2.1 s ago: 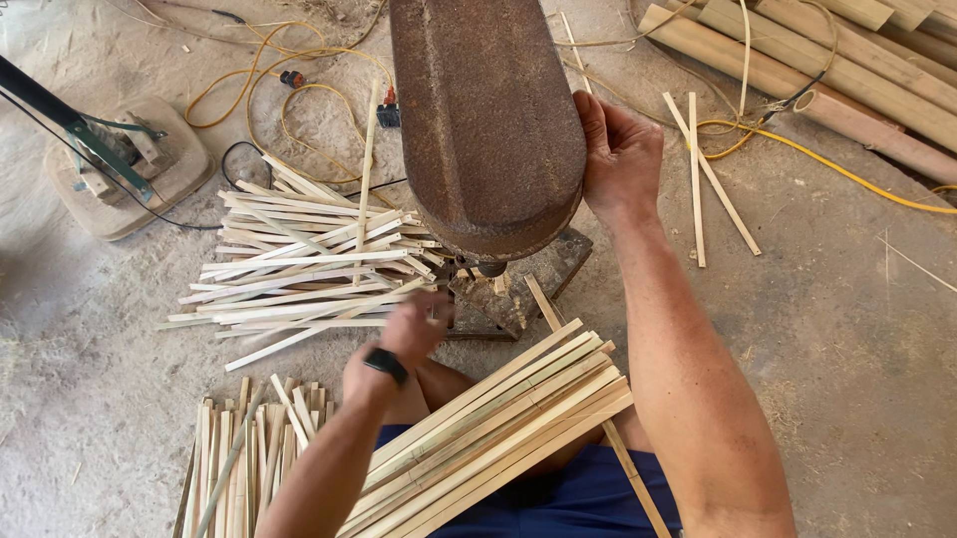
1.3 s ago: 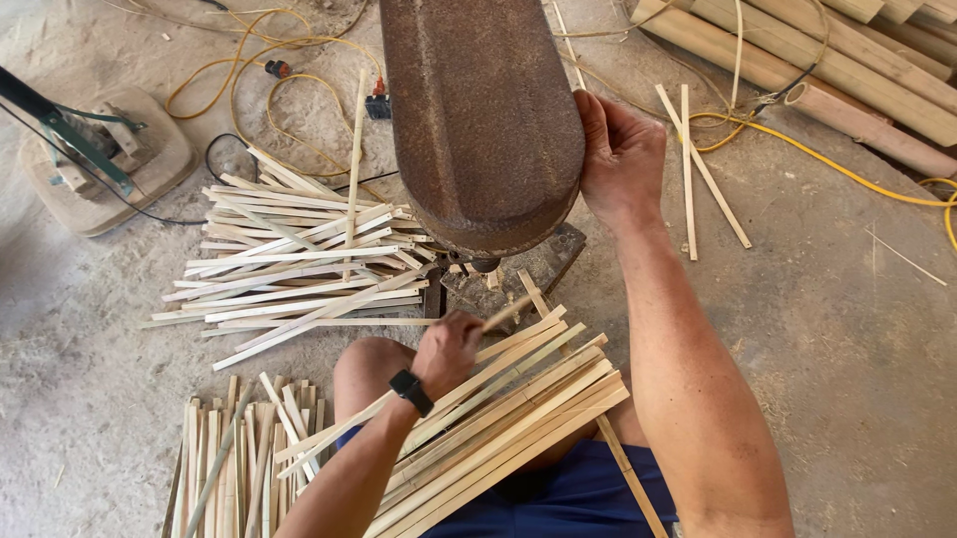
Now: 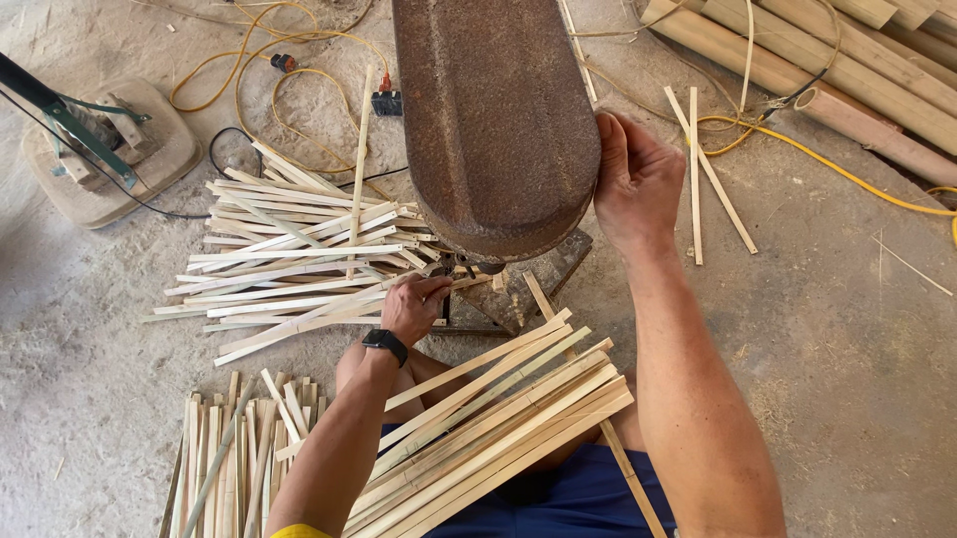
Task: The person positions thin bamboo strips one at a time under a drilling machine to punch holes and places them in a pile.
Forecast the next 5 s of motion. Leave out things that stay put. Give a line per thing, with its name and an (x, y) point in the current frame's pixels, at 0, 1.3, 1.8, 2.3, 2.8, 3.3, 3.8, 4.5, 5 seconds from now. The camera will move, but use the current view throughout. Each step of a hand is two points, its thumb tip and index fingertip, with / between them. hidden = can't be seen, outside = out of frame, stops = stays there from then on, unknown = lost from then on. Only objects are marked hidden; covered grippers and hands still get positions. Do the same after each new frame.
drill press feed lever with black knob: (610, 157) (610, 198) (613, 181) (606, 141) (604, 142) (602, 143) (603, 148) (603, 177) (603, 194)
thin bamboo strip: (353, 320) (352, 321) (355, 321) (335, 311) hidden hidden hidden hidden hidden
thin bamboo strip: (429, 384) (429, 384) (429, 384) (429, 384) (405, 387) (346, 318) stops
left hand: (445, 288)/(447, 279) (445, 290)/(449, 279) (446, 289)/(451, 280) (404, 278)/(404, 267) (488, 329)/(492, 327) (440, 289)/(439, 282) stops
right hand: (600, 126)/(588, 119) (616, 201)/(598, 186) (614, 172)/(598, 165) (591, 112)/(579, 110) (591, 114)/(580, 110) (588, 117)/(580, 111) (592, 124)/(580, 120) (603, 175)/(589, 162) (606, 197)/(588, 182)

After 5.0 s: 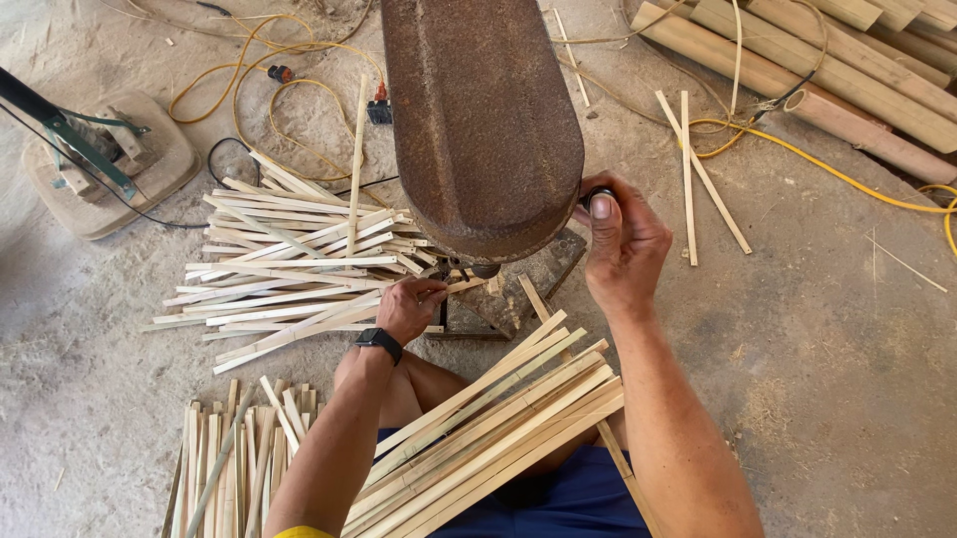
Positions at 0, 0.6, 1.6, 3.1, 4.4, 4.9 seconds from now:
drill press feed lever with black knob: (597, 197) (596, 173) (601, 138) (599, 147) (599, 197) (596, 152)
thin bamboo strip: (350, 324) (353, 324) (331, 320) hidden hidden hidden
thin bamboo strip: (455, 415) (455, 415) (445, 412) (351, 323) stops
left hand: (442, 294)/(443, 286) (444, 293)/(444, 285) (523, 368)/(521, 363) (446, 293)/(444, 282) stops
right hand: (599, 200)/(582, 185) (590, 152)/(577, 150) (584, 108)/(572, 107) (584, 121)/(575, 117) (602, 200)/(584, 187) (589, 122)/(570, 134)

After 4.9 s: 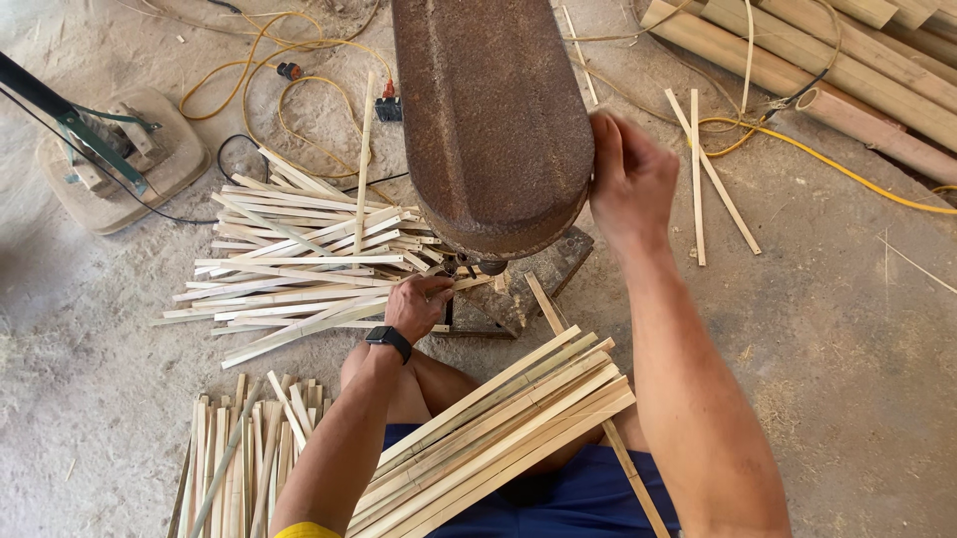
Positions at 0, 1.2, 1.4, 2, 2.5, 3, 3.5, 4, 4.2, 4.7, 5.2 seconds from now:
drill press feed lever with black knob: (604, 149) (608, 146) (606, 147) (607, 139) (608, 162) (608, 176) (608, 188) (609, 201) (612, 141) (618, 130) (607, 137)
thin bamboo strip: (357, 320) (335, 309) hidden hidden hidden hidden hidden hidden hidden hidden hidden
thin bamboo strip: (458, 403) (353, 331) (351, 323) (355, 318) (356, 319) (355, 319) (355, 318) (353, 321) (354, 322) (324, 308) hidden
thin bamboo strip: (363, 173) (363, 173) (363, 173) (363, 173) (363, 173) (363, 173) (363, 173) (363, 173) (363, 173) (353, 155) (340, 148)
left hand: (450, 292)/(450, 283) (448, 299)/(447, 292) (447, 292)/(445, 282) (451, 290)/(449, 280) (450, 289)/(450, 280) (451, 290)/(450, 280) (450, 289)/(450, 282) (450, 291)/(449, 283) (450, 293)/(449, 285) (374, 249)/(359, 236) (353, 243)/(350, 240)
right hand: (598, 119)/(578, 131) (597, 119)/(587, 117) (594, 121)/(587, 118) (591, 111)/(582, 107) (605, 143)/(591, 136) (609, 168)/(595, 151) (611, 188)/(596, 173) (612, 198)/(595, 183) (601, 111)/(581, 115) (600, 96)/(583, 95) (587, 96)/(574, 93)

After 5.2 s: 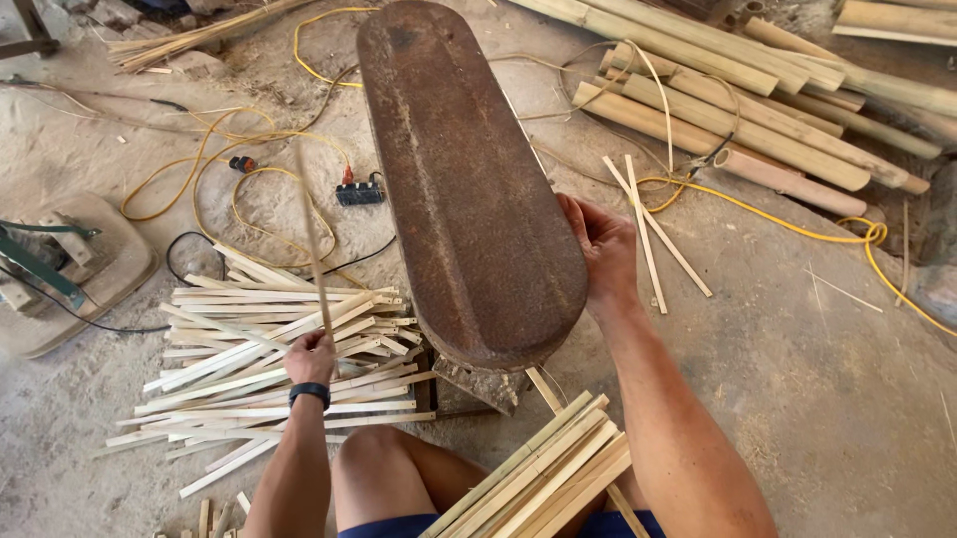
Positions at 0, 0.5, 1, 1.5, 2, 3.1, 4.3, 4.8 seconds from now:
drill press feed lever with black knob: (583, 236) (579, 228) (567, 242) (529, 245) (531, 245) (579, 248) (594, 293) (599, 318)
thin bamboo strip: (313, 247) (319, 385) hidden hidden hidden hidden hidden hidden
bundle of bamboo strips: (526, 490) (526, 490) (537, 535) (535, 506) (515, 520) stops
thin bamboo strip: hidden hidden hidden hidden (449, 433) (356, 415) (346, 421) (347, 418)
left hand: (328, 332)/(324, 329) (378, 374)/(377, 381) (560, 530)/(528, 482) (506, 443)/(501, 422) (463, 428)/(466, 403) (455, 374)/(449, 365) stops
right hand: (561, 203)/(547, 198) (562, 201)/(545, 202) (552, 213)/(536, 214) (529, 217)/(516, 212) (520, 217)/(508, 212) (563, 224)/(548, 220) (598, 297)/(577, 282) (603, 320)/(582, 302)

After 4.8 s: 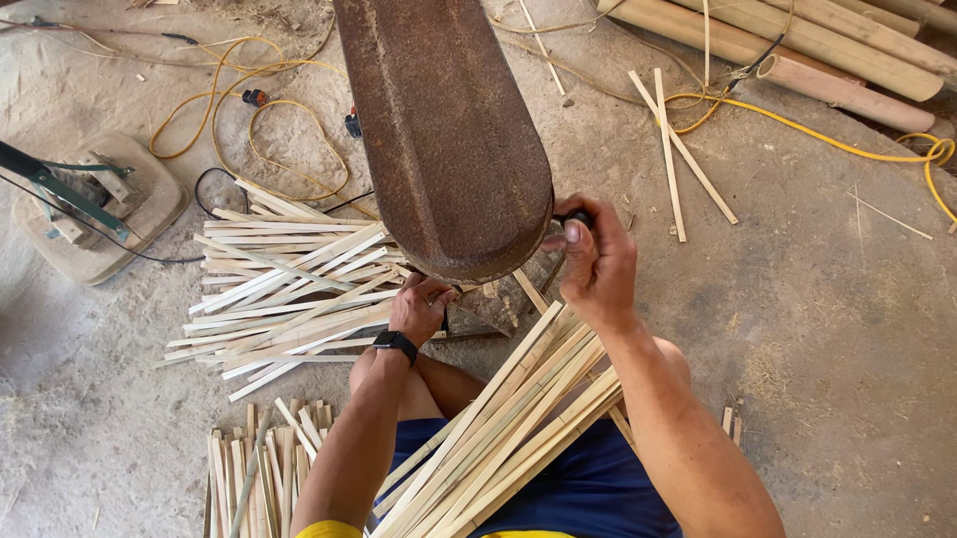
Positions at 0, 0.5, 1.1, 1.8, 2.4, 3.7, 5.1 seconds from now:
drill press feed lever with black knob: (574, 220) (553, 137) (558, 137) (557, 140) (564, 183) (555, 146) (563, 162)
thin bamboo strip: (351, 339) (329, 327) hidden hidden hidden hidden hidden
thin bamboo strip: hidden hidden (451, 411) (350, 343) (349, 343) (322, 335) hidden
left hand: (453, 294)/(447, 290) (422, 290)/(421, 282) (501, 333)/(505, 325) (445, 296)/(444, 292) (444, 298)/(442, 291) (536, 347)/(526, 332) (438, 295)/(436, 287)
right hand: (576, 220)/(559, 206) (531, 102)/(514, 111) (537, 103)/(520, 115) (534, 107)/(519, 118) (565, 182)/(547, 179) (536, 114)/(519, 126) (546, 133)/(532, 138)

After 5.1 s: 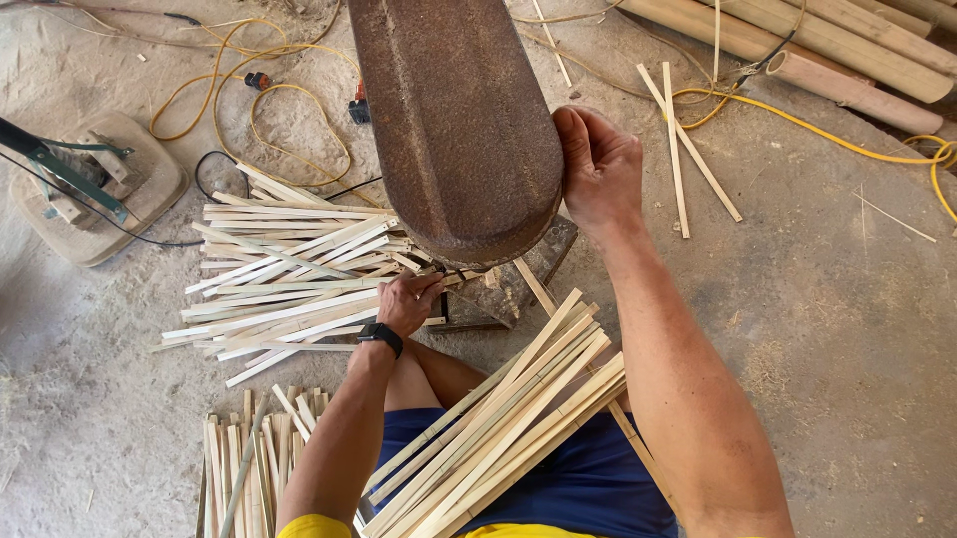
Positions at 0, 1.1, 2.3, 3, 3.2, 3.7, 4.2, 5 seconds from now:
drill press feed lever with black knob: (574, 149) (575, 169) (570, 135) (569, 131) (569, 131) (566, 135) (569, 135) (573, 171)
thin bamboo strip: (354, 329) (354, 329) (358, 329) (325, 321) hidden hidden hidden hidden
thin bamboo strip: hidden hidden hidden (481, 396) (478, 387) (357, 341) (352, 329) (353, 327)
left hand: (441, 285)/(439, 277) (441, 286)/(438, 276) (442, 285)/(440, 277) (541, 345)/(534, 333) (526, 335)/(529, 326) (440, 303)/(438, 295) (438, 287)/(439, 280) (440, 286)/(438, 279)
right hand: (558, 119)/(543, 124) (573, 163)/(557, 154) (554, 100)/(539, 125) (551, 97)/(535, 106) (550, 100)/(534, 107) (548, 103)/(533, 110) (550, 107)/(534, 113) (574, 171)/(558, 160)

